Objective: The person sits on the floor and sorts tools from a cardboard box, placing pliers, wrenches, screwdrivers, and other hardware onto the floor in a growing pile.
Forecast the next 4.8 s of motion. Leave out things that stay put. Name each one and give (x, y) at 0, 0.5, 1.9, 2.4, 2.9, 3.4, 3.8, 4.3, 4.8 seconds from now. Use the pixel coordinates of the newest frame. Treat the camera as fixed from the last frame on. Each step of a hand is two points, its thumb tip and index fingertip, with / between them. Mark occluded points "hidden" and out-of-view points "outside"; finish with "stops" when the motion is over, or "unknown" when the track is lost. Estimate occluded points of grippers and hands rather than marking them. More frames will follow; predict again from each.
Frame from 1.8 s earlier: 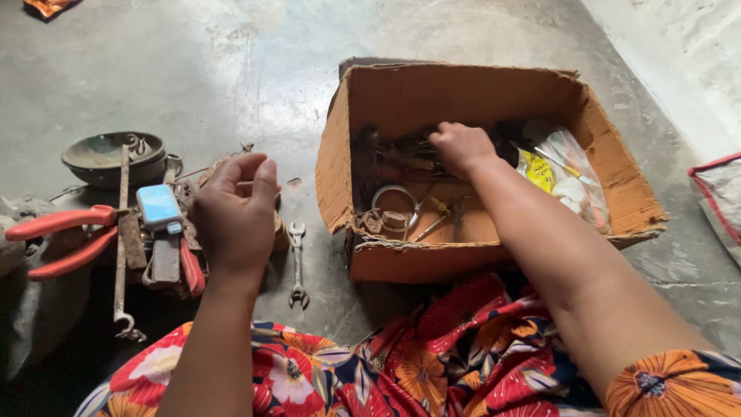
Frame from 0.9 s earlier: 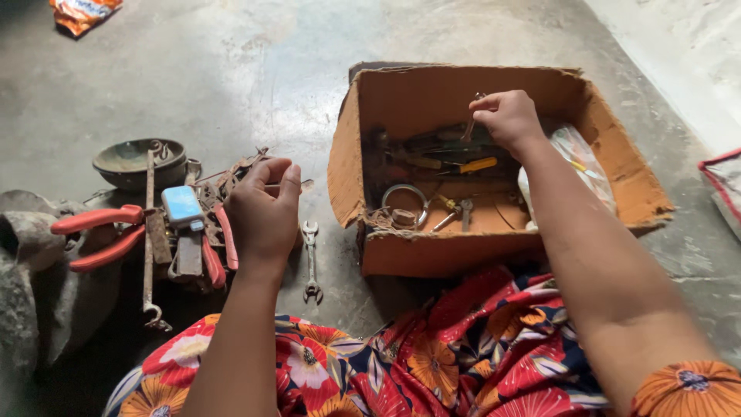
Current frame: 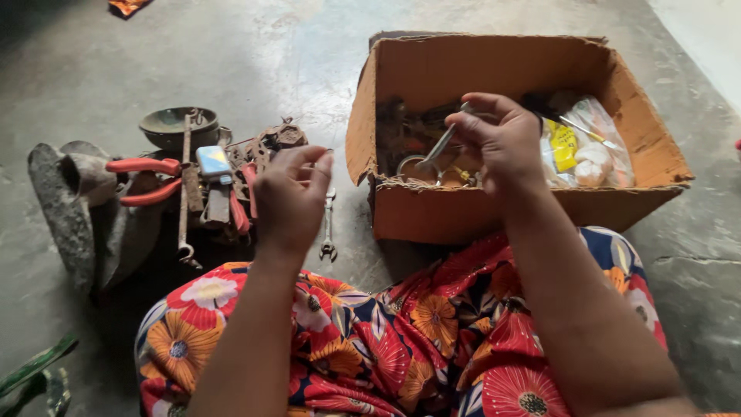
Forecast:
small silver open-end wrench: (442, 141) (367, 179) (316, 206) (317, 220) stops
left hand: (329, 158)/(323, 150) (368, 200)/(351, 179) (316, 211)/(307, 210) (297, 237)/(298, 236) (304, 244)/(294, 239) (286, 234)/(285, 234) (270, 202)/(256, 198) (271, 175)/(260, 165) (287, 181)/(277, 171)
right hand: (460, 113)/(465, 98) (397, 145)/(392, 143) (413, 131)/(406, 125) (412, 137)/(409, 124) (410, 140)/(408, 124) (408, 148)/(407, 132) (410, 147)/(414, 130) (454, 135)/(460, 116) (452, 130)/(452, 135)

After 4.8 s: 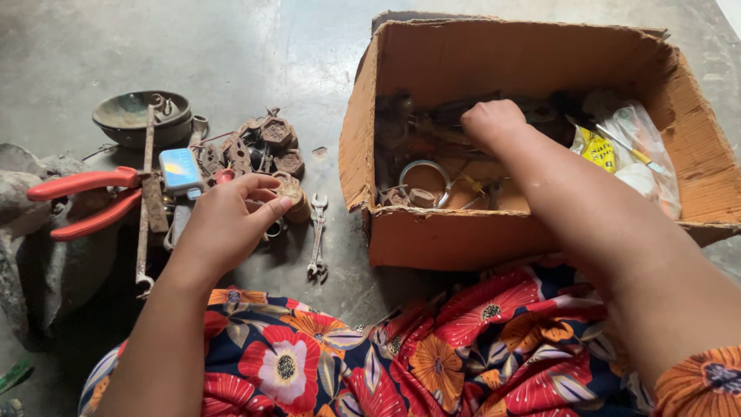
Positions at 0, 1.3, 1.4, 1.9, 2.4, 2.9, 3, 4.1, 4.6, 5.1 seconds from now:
translucent amber tester screwdriver: hidden hidden hidden (525, 57) (462, 94) (340, 149) (330, 143) hidden (142, 212) (142, 212)
left hand: (287, 202)/(275, 185) (298, 206)/(287, 188) (298, 203)/(287, 185) (307, 198)/(297, 187) (327, 201)/(322, 184) (344, 197)/(343, 181) (338, 194)/(339, 181) (138, 200)/(142, 205) (243, 175)/(230, 150) (251, 163)/(241, 137)
right hand: (481, 131)/(480, 135) (515, 120)/(511, 119) (516, 118)/(511, 116) (566, 76)/(568, 71) (480, 138)/(472, 130) (360, 213)/(354, 191) (356, 217)/(348, 190) (431, 178)/(418, 159) (500, 127)/(495, 117) (495, 94)/(489, 92)

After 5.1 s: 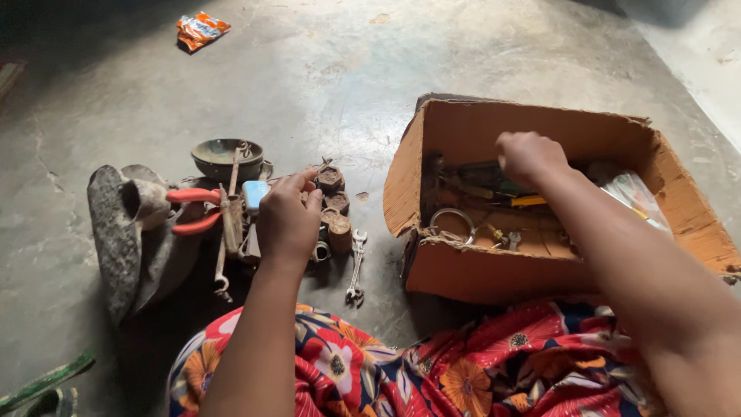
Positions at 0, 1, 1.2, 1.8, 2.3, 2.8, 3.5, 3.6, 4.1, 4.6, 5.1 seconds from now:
green-handled wire stripper pliers: hidden (504, 155) (472, 149) (409, 173) (419, 191) (416, 168) (415, 179) (421, 179) (408, 183) (411, 179) (406, 184)
left hand: (318, 191)/(313, 171) (345, 192)/(342, 178) (378, 188)/(368, 172) (385, 215)/(387, 201) (365, 227)/(374, 202) (396, 212)/(401, 199) (385, 224)/(385, 207) (388, 227)/(388, 213) (414, 216)/(408, 208) (411, 211)/(406, 211) (402, 221)/(392, 221)
right hand: (511, 157)/(505, 154) (526, 159)/(525, 166) (507, 173)/(493, 178) (452, 209)/(435, 211) (496, 216)/(470, 204) (453, 213)/(438, 210) (465, 219)/(446, 209) (475, 217)/(454, 206) (429, 228)/(418, 225) (429, 221)/(412, 210) (429, 221)/(412, 207)

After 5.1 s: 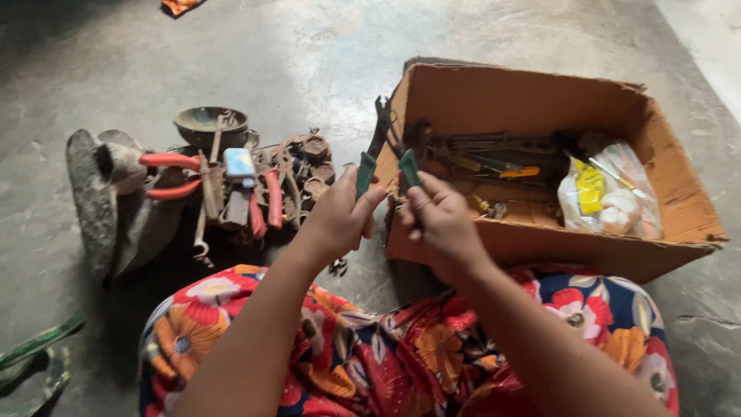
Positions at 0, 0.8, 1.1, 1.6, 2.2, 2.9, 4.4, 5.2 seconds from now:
green-handled wire stripper pliers: (386, 153) (319, 171) (351, 216) (335, 230) (296, 168) (295, 192) stops
light blue tester screwdriver: hidden hidden hidden hidden hidden hidden (502, 101) (409, 139)
left hand: (380, 190)/(372, 191) (339, 187)/(306, 185) (349, 236)/(328, 228) (327, 243)/(314, 236) (292, 181)/(285, 185) (308, 174)/(294, 168) (364, 175)/(354, 168) (396, 177)/(386, 156)
right hand: (408, 190)/(393, 176) (389, 214)/(379, 177) (424, 186)/(414, 154) (435, 190)/(422, 163) (437, 191)/(423, 173) (489, 132)/(487, 124) (492, 120)/(488, 116) (411, 150)/(399, 153)

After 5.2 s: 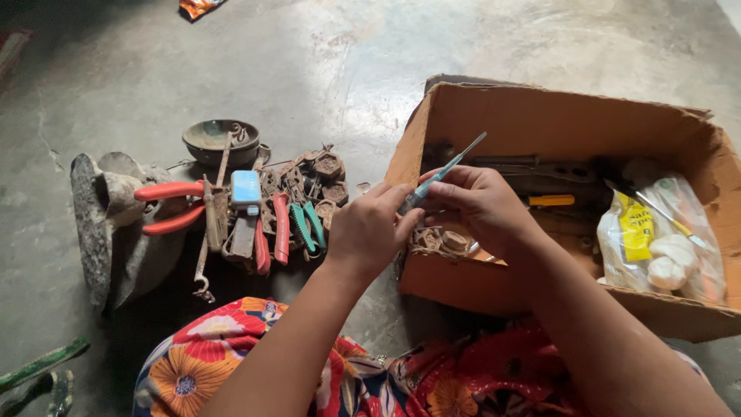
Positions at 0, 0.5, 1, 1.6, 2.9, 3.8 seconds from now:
light blue tester screwdriver: (435, 180) (440, 193) (423, 219) (203, 181) hidden (236, 213)
left hand: (419, 212)/(409, 187) (419, 219)/(408, 199) (410, 231)/(395, 208) (223, 189)/(215, 191) (262, 192)/(246, 182) (389, 169)/(378, 153)
right hand: (437, 182)/(424, 183) (471, 157)/(461, 158) (482, 166)/(476, 165) (442, 204)/(439, 194) (429, 209)/(431, 201) (542, 202)/(544, 200)

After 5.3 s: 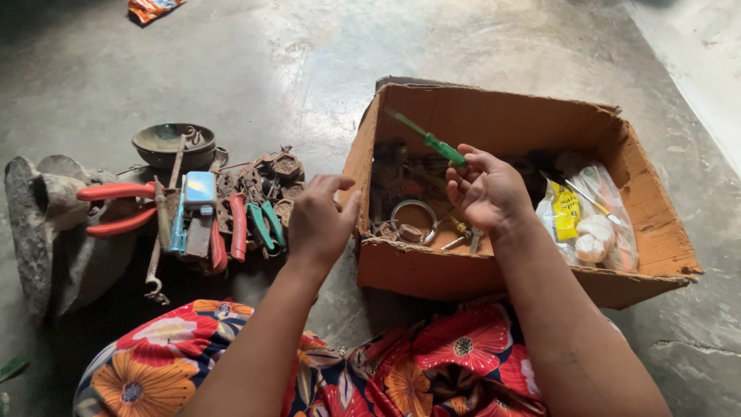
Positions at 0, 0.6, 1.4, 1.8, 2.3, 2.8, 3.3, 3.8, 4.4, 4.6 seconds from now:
translucent green screwdriver: (435, 142) (402, 152) (224, 148) (152, 181) (158, 185) (167, 198) (178, 211) stops
yellow-handled screwdriver: (497, 195) (497, 195) (497, 195) (497, 195) (497, 195) (497, 195) (497, 195) (496, 199) (493, 209) (493, 207)
left hand: (358, 195)/(350, 183) (350, 180)/(348, 180) (231, 174)/(221, 173) (160, 203)/(143, 208) (152, 204)/(153, 209) (228, 189)/(204, 181) (305, 169)/(289, 157) (332, 183)/(323, 174) stops
right hand: (469, 156)/(464, 148) (399, 188)/(401, 160) (369, 190)/(378, 169) (375, 192)/(381, 181) (374, 193)/(380, 182) (379, 184)/(383, 176) (405, 219)/(409, 205) (507, 217)/(514, 205) (508, 216)/(508, 209) (508, 211)/(509, 204)

